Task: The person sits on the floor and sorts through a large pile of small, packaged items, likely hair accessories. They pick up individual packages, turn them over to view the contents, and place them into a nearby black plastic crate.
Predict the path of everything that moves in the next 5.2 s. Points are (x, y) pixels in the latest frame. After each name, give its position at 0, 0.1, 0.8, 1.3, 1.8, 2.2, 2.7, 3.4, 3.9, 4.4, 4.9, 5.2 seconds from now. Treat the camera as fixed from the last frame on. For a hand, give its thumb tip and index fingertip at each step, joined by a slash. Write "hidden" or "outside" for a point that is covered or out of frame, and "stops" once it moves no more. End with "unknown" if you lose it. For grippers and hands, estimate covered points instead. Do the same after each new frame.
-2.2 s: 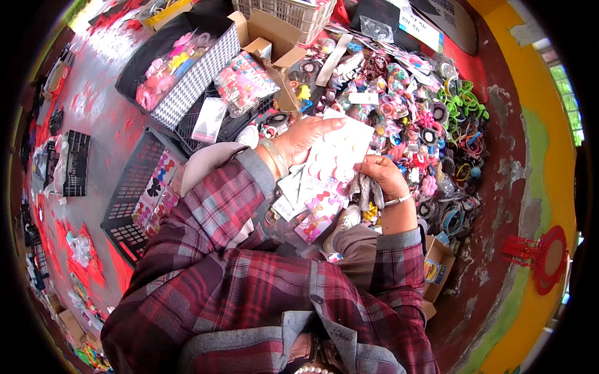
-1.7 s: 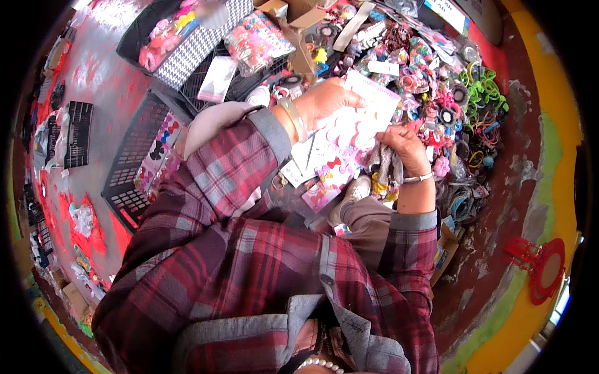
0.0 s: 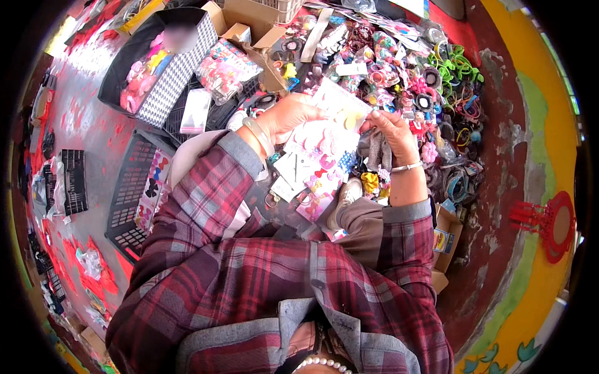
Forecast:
packet of pastel pink and yellow bows: (329, 122) (330, 122) (327, 132) (331, 137) (326, 141) (322, 146) (326, 119) (342, 92) (325, 89) (313, 145) (146, 209) (180, 188)
gray wiping cloth: (376, 150) (376, 151) (374, 158) (376, 158) (373, 158) (371, 162) (363, 161) (375, 145) (383, 132) (312, 162) (333, 200) (280, 256)
left hand: (326, 111)/(336, 109) (329, 114)/(338, 111) (334, 119)/(342, 122) (335, 123)/(342, 125) (332, 126)/(337, 131) (332, 127)/(339, 128) (322, 97)/(330, 99) (346, 109)/(341, 85) (323, 93)/(335, 85) (328, 168)/(340, 157) (145, 218)/(147, 208) (161, 226)/(162, 186)
right hand: (376, 113)/(368, 120) (371, 114)/(365, 121) (362, 130)/(362, 130) (362, 132)/(360, 132) (362, 133)/(359, 135) (357, 135)/(356, 138) (349, 130)/(345, 138) (346, 115)/(350, 122) (405, 102)/(389, 106) (328, 156)/(312, 139) (342, 172)/(329, 169) (261, 220)/(253, 215)

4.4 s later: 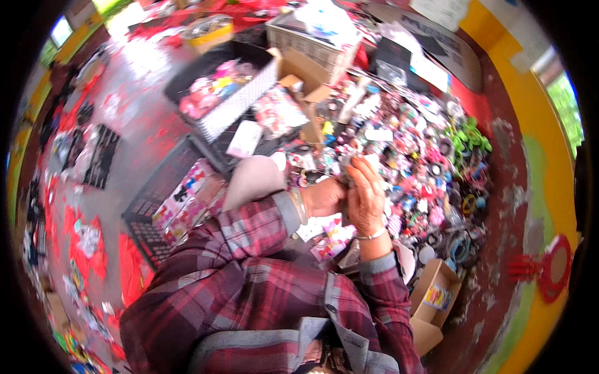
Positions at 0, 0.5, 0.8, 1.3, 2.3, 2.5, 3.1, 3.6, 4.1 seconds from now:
packet of pastel pink and yellow bows: (348, 178) (254, 158) (271, 160) (303, 153) (226, 158) (170, 173) (163, 220) (176, 234) (179, 237)
gray wiping cloth: (348, 187) (357, 222) (315, 251) (320, 247) hidden hidden hidden hidden hidden
left hand: (357, 196)/(367, 190) (235, 177)/(240, 170) (241, 190)/(256, 161) (266, 188)/(292, 148) (193, 178)/(197, 172) (157, 193)/(159, 188) (154, 233)/(154, 230) (177, 251)/(170, 247) (173, 247)/(172, 249)
right hand: (360, 186)/(351, 170) (368, 199)/(358, 197) (310, 215)/(302, 213) (329, 216)/(326, 215) (326, 181)/(314, 161) (344, 197)/(341, 180) (362, 205)/(362, 199) (354, 209)/(352, 204) (346, 215)/(345, 211)

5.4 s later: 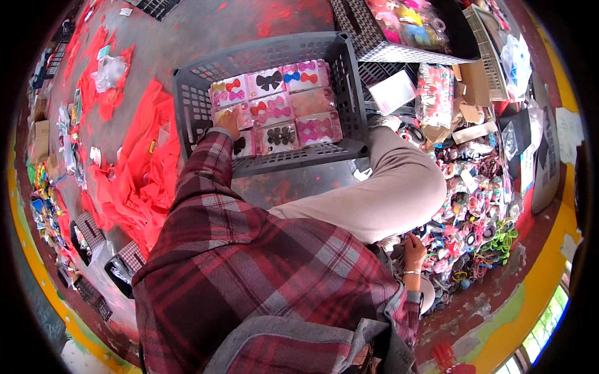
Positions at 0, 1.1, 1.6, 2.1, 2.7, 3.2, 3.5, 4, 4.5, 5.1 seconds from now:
packet of pastel pink and yellow bows: (236, 116) (266, 106) hidden hidden hidden hidden hidden hidden hidden hidden
pink-edged packet with black hair pad: (425, 211) (425, 211) (425, 211) (425, 211) (442, 214) (476, 235) (477, 223) (478, 229) (480, 236) (487, 226)
gray wiping cloth: hidden (404, 256) hidden hidden hidden (455, 267) (475, 266) (471, 247) (472, 232) (485, 227)
left hand: (233, 127)/(236, 108) (245, 111)/(239, 111) (498, 205)/(492, 205) (477, 216)/(474, 216) (470, 215)/(468, 217) (491, 227)/(487, 225) (483, 219)/(484, 220) (496, 218)/(494, 229) (498, 217)/(497, 223) (500, 207)/(499, 217)
right hand: (409, 237)/(409, 233) (416, 246)/(414, 241) (425, 243)/(425, 237) (403, 218)/(405, 214) (437, 214)/(437, 215) (472, 256)/(470, 245) (489, 267)/(488, 255) (481, 236)/(496, 227) (487, 233)/(483, 227) (476, 229)/(494, 224)

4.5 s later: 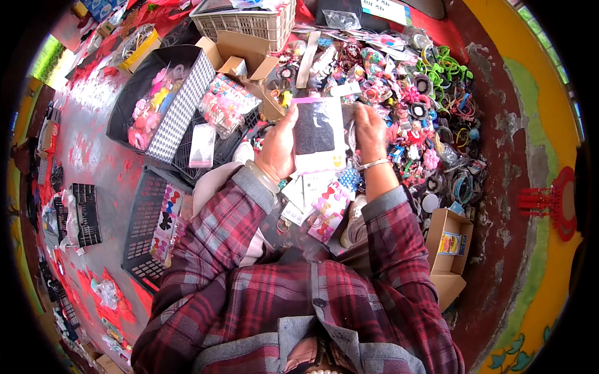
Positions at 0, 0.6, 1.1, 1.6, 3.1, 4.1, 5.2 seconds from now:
pink-edged packet with black hair pad: (318, 134) (308, 119) (309, 129) (303, 110) (305, 113) (292, 112) (300, 117)
gray wiping cloth: (350, 126) (295, 128) (313, 125) (363, 123) (332, 165) hidden (331, 120)
left hand: (291, 103)/(317, 99) (276, 100)/(306, 96) (297, 106)/(316, 98) (290, 102)/(296, 91) (293, 104)/(295, 93) (298, 109)/(315, 103) (305, 116)/(324, 109)
right hand: (360, 106)/(354, 107) (294, 142)/(297, 114) (315, 122)/(320, 96) (374, 106)/(359, 95) (321, 146)/(316, 133) (344, 133)/(340, 115) (343, 117)/(350, 102)

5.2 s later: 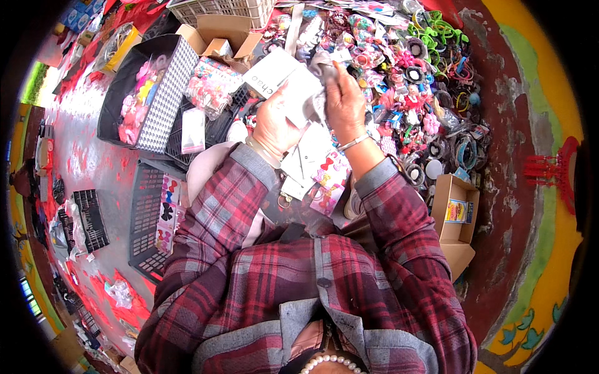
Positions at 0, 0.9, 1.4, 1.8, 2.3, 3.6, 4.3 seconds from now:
pink-edged packet with black hair pad: (284, 84) (307, 114) (301, 103) (314, 102) (330, 69) (306, 121) (315, 101)
gray wiping cloth: (320, 86) (307, 98) (308, 117) (355, 104) (361, 113) (316, 131) (369, 114)
left hand: (289, 84)/(309, 74) (319, 138)/(338, 115) (327, 126)/(337, 105) (312, 127)/(327, 109) (298, 97)/(302, 85) (300, 90)/(326, 84) (299, 97)/(310, 80)
right hand: (333, 81)/(338, 65) (319, 95)/(313, 73) (319, 98)/(311, 80) (361, 80)/(354, 71) (356, 85)/(358, 77) (313, 95)/(312, 74) (368, 80)/(342, 78)

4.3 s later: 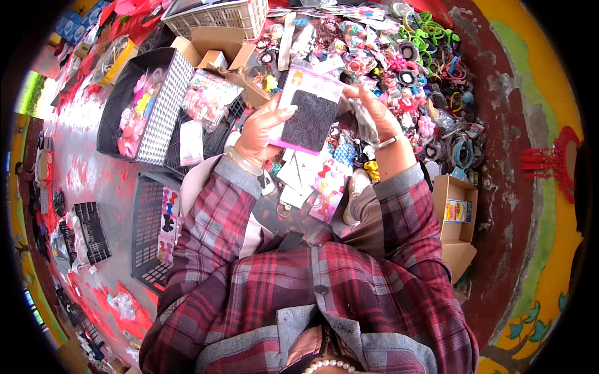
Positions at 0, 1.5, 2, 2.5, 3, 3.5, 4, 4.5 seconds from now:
pink-edged packet with black hair pad: (307, 110) (145, 229) (196, 230) (221, 202) (217, 204) (190, 212) hidden hidden
gray wiping cloth: (360, 120) (355, 160) (347, 165) (342, 167) (347, 178) (354, 174) (337, 195) (339, 190)
left hand: (291, 107)/(302, 90) (141, 242)/(143, 240) (193, 242)/(192, 242) (216, 219)/(218, 216) (210, 217)/(210, 219) (163, 180)/(176, 191) (252, 130)/(269, 146) (271, 127)/(280, 145)
right hand: (358, 87)/(333, 86) (349, 139)/(344, 135) (338, 149)/(337, 147) (335, 153)/(332, 151) (338, 160)/(335, 160) (343, 159)/(343, 159) (336, 185)/(338, 178) (337, 167)/(339, 166)

